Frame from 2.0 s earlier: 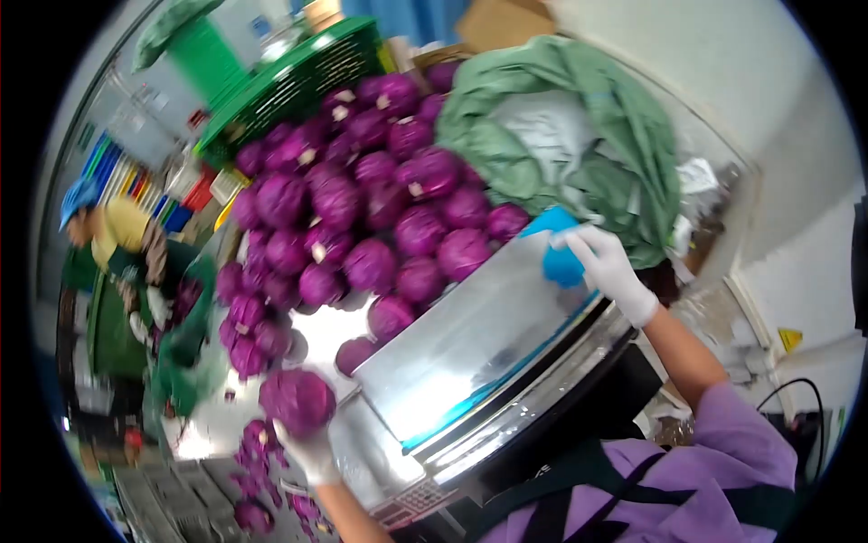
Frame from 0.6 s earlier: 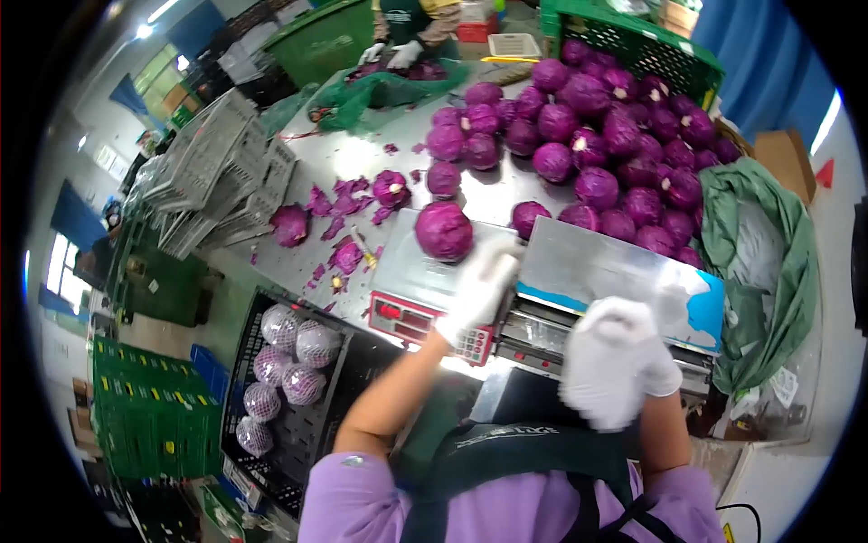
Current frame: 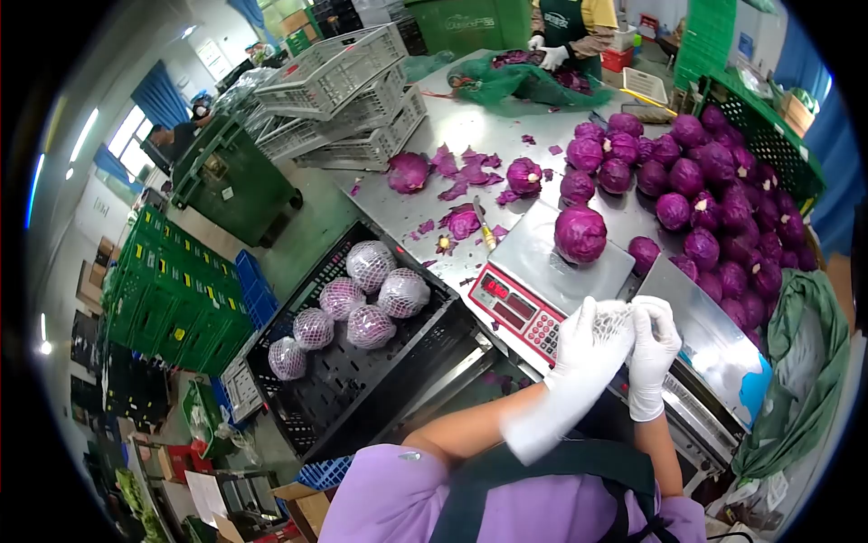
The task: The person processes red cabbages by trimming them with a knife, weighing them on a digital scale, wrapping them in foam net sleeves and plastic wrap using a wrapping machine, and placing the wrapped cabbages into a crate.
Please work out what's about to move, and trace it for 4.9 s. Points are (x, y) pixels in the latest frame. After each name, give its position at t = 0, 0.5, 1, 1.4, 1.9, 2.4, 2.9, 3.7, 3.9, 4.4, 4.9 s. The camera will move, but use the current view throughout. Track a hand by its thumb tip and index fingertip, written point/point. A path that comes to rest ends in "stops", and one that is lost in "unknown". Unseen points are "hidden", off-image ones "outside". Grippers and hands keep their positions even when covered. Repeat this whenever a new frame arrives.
red cabbage: (580, 235) (580, 235) (580, 235) (565, 258) (618, 342) (730, 345) (733, 346) (733, 346) (733, 346) (722, 379) (648, 435)
white foam net sleeve: (570, 387) (628, 324) (580, 238) (579, 290) (621, 343) (725, 343) (732, 344) (732, 344) (732, 344) (721, 379) (648, 435)
clear plastic wrap sheet: hidden hidden hidden hidden hidden hidden (696, 384) (759, 390) (751, 323) (714, 380) (644, 437)
left hand: (596, 302)/(618, 303) (601, 315)/(606, 324) (564, 219)/(572, 222) (555, 244)/(573, 261) (599, 308)/(627, 312) (717, 319)/(708, 325) (645, 324)/(664, 312) (694, 303)/(691, 314) (727, 258)/(725, 253) (709, 376)/(712, 351) (629, 401)/(621, 421)
right hand: (637, 311)/(635, 311) (664, 286)/(658, 290) (607, 217)/(599, 207) (623, 288)/(607, 289) (646, 321)/(639, 318) (748, 352)/(749, 335) (742, 409)/(755, 387) (797, 436)/(792, 428) (786, 357)/(794, 337) (729, 395)/(726, 373) (663, 465)/(641, 465)

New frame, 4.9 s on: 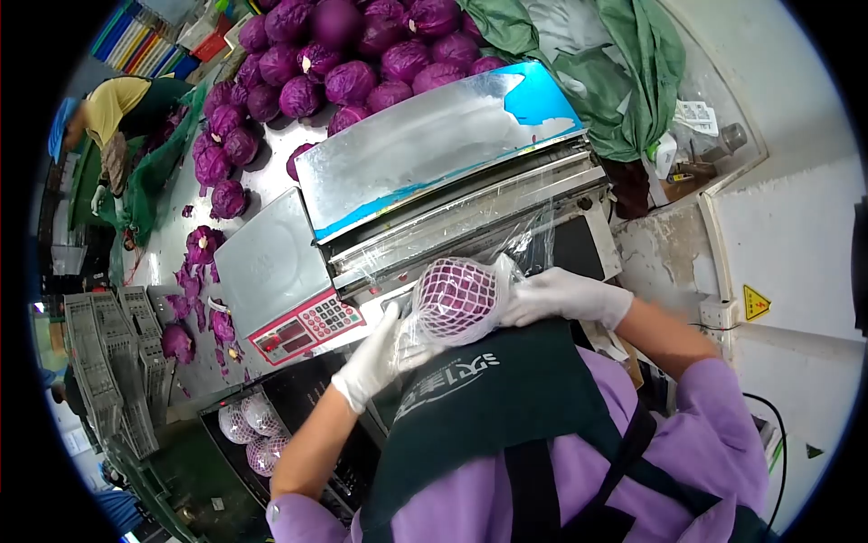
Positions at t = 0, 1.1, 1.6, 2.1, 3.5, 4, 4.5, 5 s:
red cabbage: (456, 300) (388, 343) (358, 438) (370, 448) (302, 483) hidden hidden hidden
white foam net sleeve: (456, 300) (388, 343) (358, 438) (370, 448) (302, 483) hidden hidden hidden
clear plastic wrap sheet: (464, 296) (391, 341) (377, 420) (386, 434) (302, 483) hidden hidden hidden
red cabbage: hidden hidden hidden hidden hidden hidden (341, 16) (315, 51)
left hand: (397, 305)/(430, 311) (361, 330)/(374, 322) (338, 376)/(355, 371) (349, 381)/(375, 358) (277, 480)/(287, 504) (256, 149)/(228, 151) (355, 27)/(317, 6) (274, 51)/(322, 46)
right hand: (517, 291)/(506, 307) (400, 308)/(396, 302) (338, 362)/(348, 354) (290, 435)/(282, 418) (312, 310)/(306, 321) (451, 193)/(434, 192) (573, 70)/(560, 67) (550, 75)/(556, 77)

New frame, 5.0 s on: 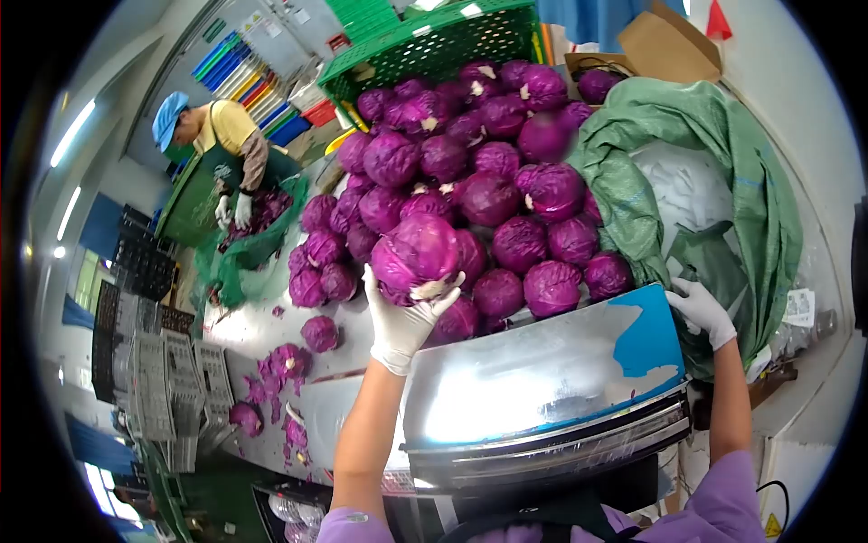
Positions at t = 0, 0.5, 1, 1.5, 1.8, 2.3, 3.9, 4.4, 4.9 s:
red cabbage: (416, 259) (387, 362) (328, 441) (328, 432) (328, 432) (328, 432) (330, 440) (402, 495) (499, 437)
white foam net sleeve: hidden (699, 295) (668, 351) (405, 522) outside outside (342, 480) (410, 500) (482, 442)
left hand: (367, 265)/(425, 249) (353, 400)/(369, 351) (357, 451)/(309, 431) (344, 492)/(350, 462) (346, 531)/(336, 491) (348, 516)/(350, 489) (304, 453)/(334, 442) (376, 503)/(388, 488) (416, 445)/(455, 421)
right hand: (667, 299)/(673, 288) (720, 322)/(717, 305) (676, 388)/(662, 384) (381, 526)/(378, 514) (383, 496)/(379, 480) (364, 512)/(366, 508) (318, 486)/(311, 489) (389, 458)/(395, 460) (545, 459)/(522, 427)

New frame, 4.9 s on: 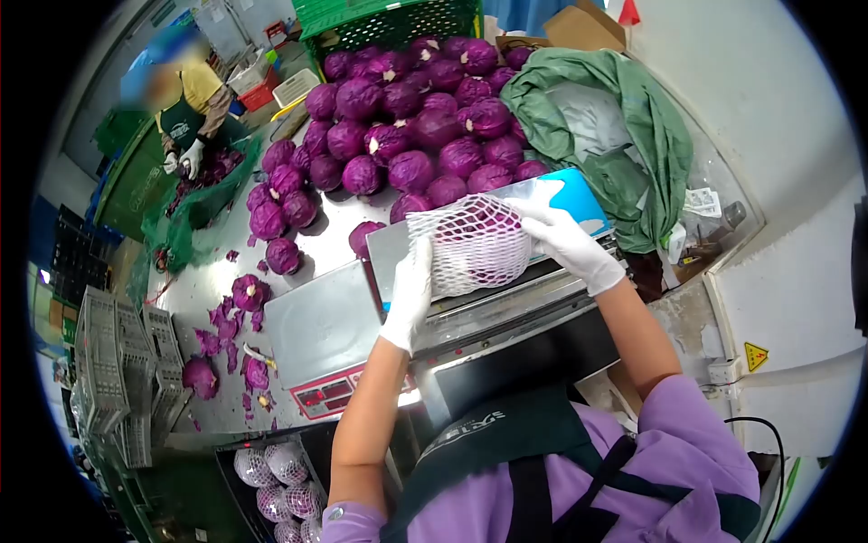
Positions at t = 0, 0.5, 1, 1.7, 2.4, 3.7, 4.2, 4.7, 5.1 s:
red cabbage: (481, 240) (494, 230) (494, 230) (494, 230) (506, 378) (436, 412) (453, 472) (449, 424) (305, 349)
white foam net sleeve: (469, 246) (487, 233) (487, 233) (487, 233) (507, 377) (436, 412) (452, 472) (449, 425) (305, 349)
clear plastic wrap sheet: hidden hidden (509, 302) (488, 202) (514, 374) (435, 413) (449, 471) (445, 427) (305, 349)
left hand: (421, 236)/(443, 236) (416, 271)/(404, 253) (425, 320)/(438, 300) (440, 186)/(425, 174) (485, 358)/(501, 376) (406, 379)/(411, 380) (435, 418)/(457, 412) (388, 410)/(431, 394) (299, 338)/(278, 333)
right hand: (527, 210)/(502, 206) (554, 218)/(555, 201) (580, 267)/(563, 262) (525, 179)/(522, 157) (538, 342)/(526, 376) (441, 379)/(440, 374) (386, 462)/(385, 450) (413, 354)/(401, 393) (426, 330)/(409, 332)

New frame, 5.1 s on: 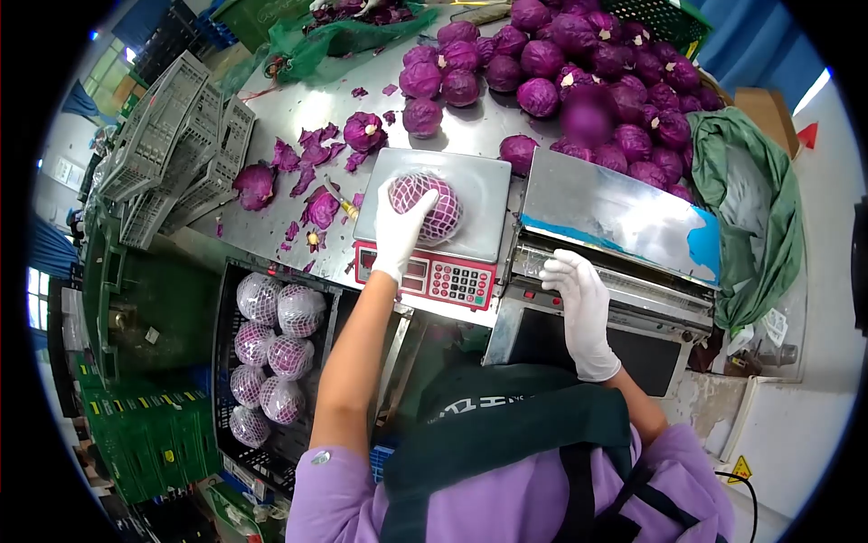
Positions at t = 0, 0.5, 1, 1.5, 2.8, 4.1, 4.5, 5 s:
red cabbage: (425, 209) (390, 206) (399, 201) (246, 388) hidden hidden hidden hidden
white foam net sleeve: (425, 209) (390, 206) (399, 201) (246, 388) hidden hidden hidden hidden
clear plastic wrap sheet: (425, 209) (390, 206) (399, 201) (246, 388) hidden hidden hidden hidden
red cabbage: (537, 96) (537, 96) (537, 96) (537, 96) (537, 96) (542, 194) (531, 200) (558, 225)
left hand: (433, 194)/(401, 178) (358, 153)/(318, 134) (421, 224)/(403, 170) (266, 376)/(229, 388) (495, 97)/(465, 82) (601, 228)/(593, 151) (600, 248)/(593, 172) (624, 302)/(578, 172)
right hand: (581, 262)/(557, 255) (593, 267)/(569, 263) (586, 269)/(562, 267) (530, 267)/(510, 269) (665, 272)/(649, 267) (625, 221)/(635, 195) (616, 294)/(636, 284) (630, 275)/(657, 194)

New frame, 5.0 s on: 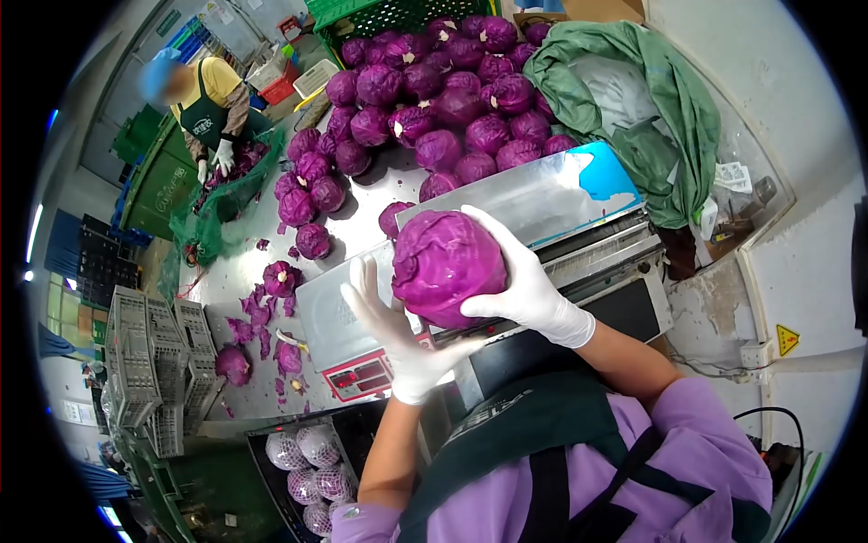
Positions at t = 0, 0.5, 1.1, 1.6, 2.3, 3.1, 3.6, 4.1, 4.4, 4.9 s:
red cabbage: (448, 269) (433, 280) (421, 296) (402, 315) (330, 364) (300, 412) (298, 400) (301, 387) (287, 389) (287, 386)
yellow-handled knife: (293, 341) (293, 341) (293, 341) (293, 341) (293, 341) (290, 338) (259, 381) (260, 398) (244, 394) (221, 343)
left hand: (485, 332)/(347, 282) (429, 330)/(412, 265) (459, 328)/(369, 279) (417, 352)/(351, 301) (274, 396)/(294, 354) (260, 433)/(264, 418) (248, 424)/(258, 405) (250, 408)/(263, 394) (239, 408)/(249, 405) (243, 421)/(251, 404)
right hand: (460, 316)/(467, 209) (457, 330)/(455, 226) (436, 321)/(426, 241) (410, 307)/(387, 277) (319, 234)/(308, 241) (308, 350)/(306, 341) (273, 392)/(262, 380) (276, 398)/(250, 372) (258, 395)/(241, 374) (229, 356)/(240, 365)

